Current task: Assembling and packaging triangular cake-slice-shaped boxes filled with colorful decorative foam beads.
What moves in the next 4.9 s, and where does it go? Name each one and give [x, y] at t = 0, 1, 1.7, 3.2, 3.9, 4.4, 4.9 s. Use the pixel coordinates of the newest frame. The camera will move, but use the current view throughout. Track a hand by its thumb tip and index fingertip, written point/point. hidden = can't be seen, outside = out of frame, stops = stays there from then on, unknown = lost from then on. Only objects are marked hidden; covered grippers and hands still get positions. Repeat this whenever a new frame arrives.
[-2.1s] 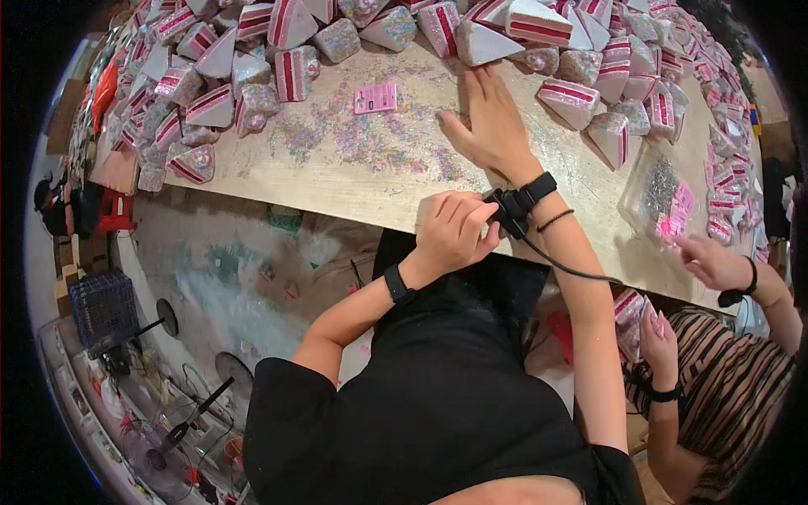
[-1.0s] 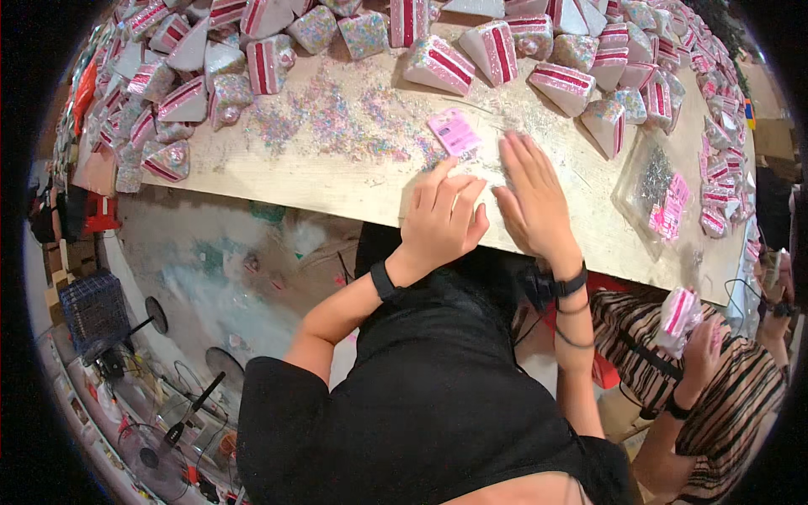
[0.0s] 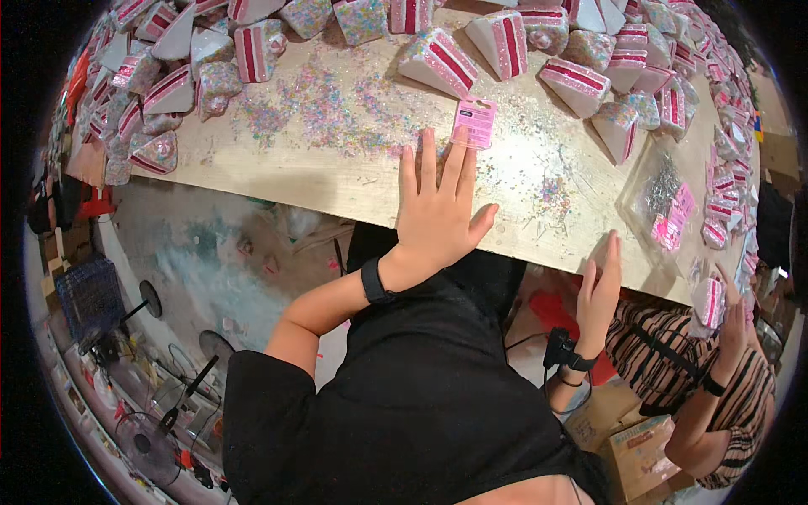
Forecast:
pink paper tag: [473, 124] [443, 208] stops
left hand: [491, 205]/[468, 147] [489, 289]/[483, 282] [513, 225]/[533, 237] [438, 235]/[443, 212] [467, 216]/[470, 196] [456, 206]/[458, 189] [432, 203]/[432, 189]
right hand: [588, 261]/[610, 231] [516, 201]/[518, 160] [518, 241]/[524, 212] [480, 216]/[467, 206] unknown

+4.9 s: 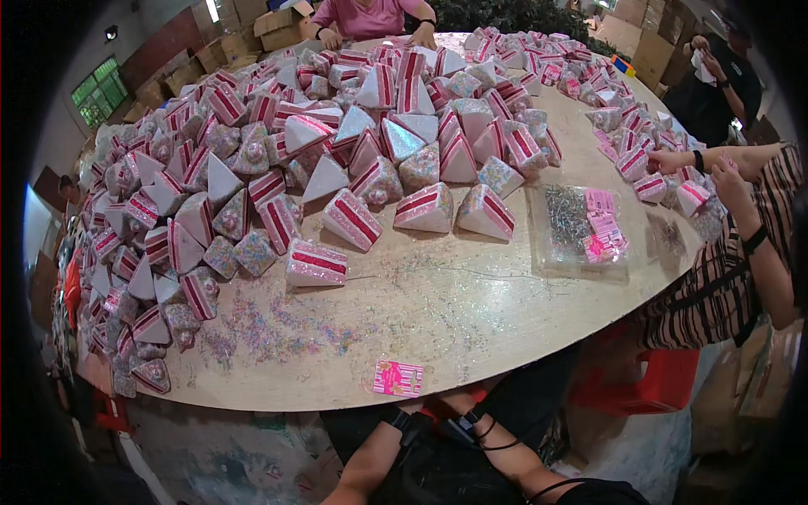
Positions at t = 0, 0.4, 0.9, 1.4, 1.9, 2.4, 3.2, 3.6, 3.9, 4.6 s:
left hand: [419, 380]/[413, 367] [429, 383]/[420, 365] [435, 382]/[426, 364] [430, 381]/[421, 364] [413, 373]/[414, 360] [428, 377]/[421, 360] [435, 377]/[427, 358] [438, 383]/[433, 363] stops
right hand: [424, 383]/[427, 362] [425, 380]/[432, 360] [423, 387]/[421, 365] [443, 378]/[445, 361] [428, 383]/[426, 362] [430, 382]/[427, 363] [431, 382]/[430, 362] [431, 385]/[430, 363] [429, 385]/[428, 364] [433, 382]/[435, 361]

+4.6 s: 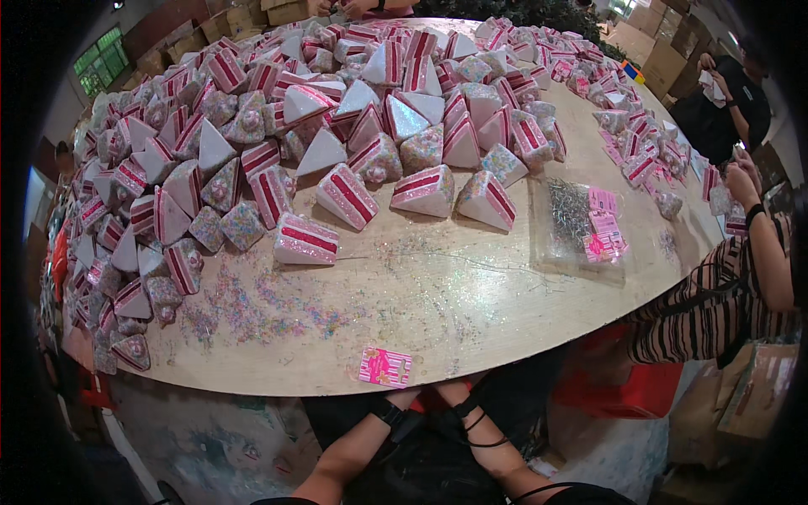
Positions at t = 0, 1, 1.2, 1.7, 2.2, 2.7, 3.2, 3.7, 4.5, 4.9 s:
left hand: [423, 372]/[422, 356] [381, 355]/[397, 341] [387, 363]/[402, 349] [411, 362]/[407, 347] [401, 362]/[400, 346] [393, 361]/[398, 346] [396, 364]/[404, 353] [410, 364]/[420, 354] [442, 367]/[450, 355] [458, 369]/[463, 355]

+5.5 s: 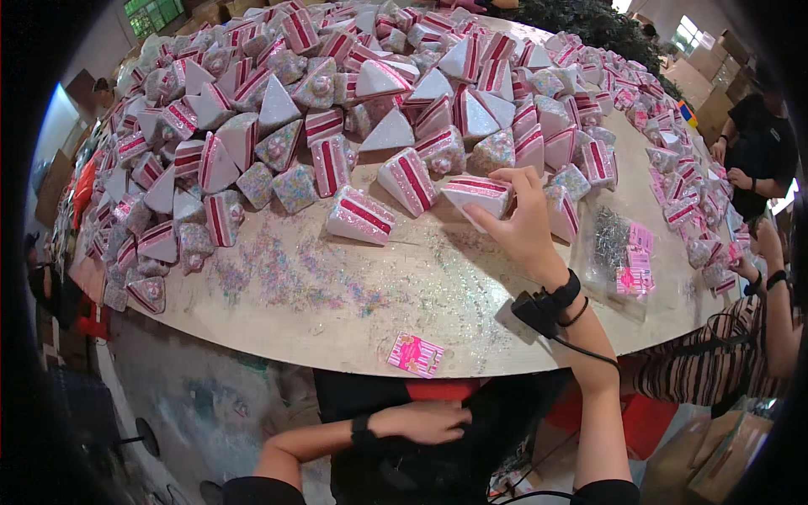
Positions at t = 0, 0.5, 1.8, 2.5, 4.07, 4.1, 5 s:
pink paper tag: [415, 355] [415, 355] [446, 233] [442, 222] [425, 276] [427, 272] [416, 277]
glittery cake slice with sprinkles: [480, 199] [435, 239] [445, 247] stops
left hand: [461, 434]/[467, 422] [436, 238]/[428, 191] [432, 244]/[427, 225] [425, 236]/[418, 224] [423, 244]/[425, 238] [422, 244]/[424, 239] [411, 247]/[416, 245]
right hand: [472, 212]/[491, 180] [439, 262]/[455, 218] [460, 225]/[470, 221] [460, 227]/[462, 179] [602, 167]/[604, 154] [610, 184]/[614, 173] [602, 210]/[607, 211]

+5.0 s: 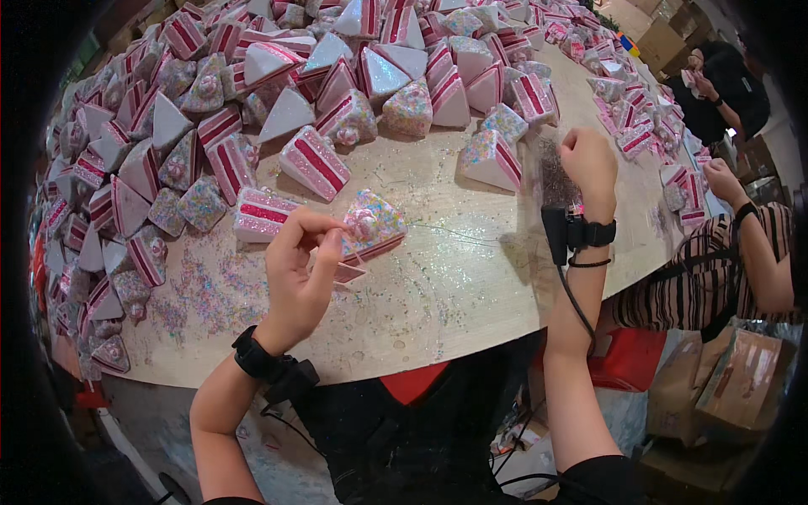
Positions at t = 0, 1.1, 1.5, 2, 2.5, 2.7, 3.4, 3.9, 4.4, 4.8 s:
left hand: [335, 235]/[341, 231] [337, 233]/[342, 228] [338, 233]/[344, 230] [338, 235]/[344, 231] [341, 235]/[347, 232] [342, 235]/[347, 231] [345, 235]/[350, 234] [331, 238]/[333, 229] [320, 232]/[316, 233] [314, 227]/[311, 229]
right hand: [555, 150]/[561, 151] [608, 105]/[612, 114] [603, 111]/[608, 116] [607, 102]/[611, 105] [589, 103]/[596, 116] [599, 94]/[601, 105] [581, 85]/[587, 100] [361, 265]/[369, 252] [363, 244]/[357, 225] [362, 255]/[358, 239]

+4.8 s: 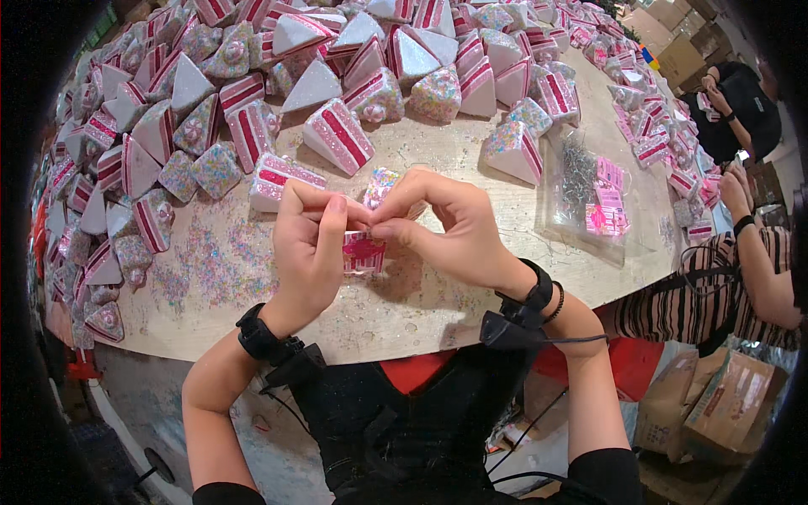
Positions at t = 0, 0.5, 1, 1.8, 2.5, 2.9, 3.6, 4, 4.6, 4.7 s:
pink paper tag: [362, 252] [380, 232] [383, 235] [373, 244] hidden hidden [375, 236] hidden hidden hidden
left hand: [337, 197]/[332, 200] [343, 204]/[351, 196] [357, 214]/[359, 197] [373, 226]/[346, 206] [394, 245]/[396, 201] [388, 243]/[393, 221] [371, 208]/[365, 210] [378, 218]/[371, 204] [379, 228]/[377, 160] [376, 227]/[378, 159]
right hand: [384, 229]/[382, 212] [396, 190]/[402, 177] [385, 203]/[394, 189] [385, 218]/[387, 203] [430, 231]/[410, 225] [414, 245]/[415, 231] [394, 220]/[391, 203] [400, 215]/[408, 206] [424, 192]/[426, 181] [423, 193]/[426, 181]

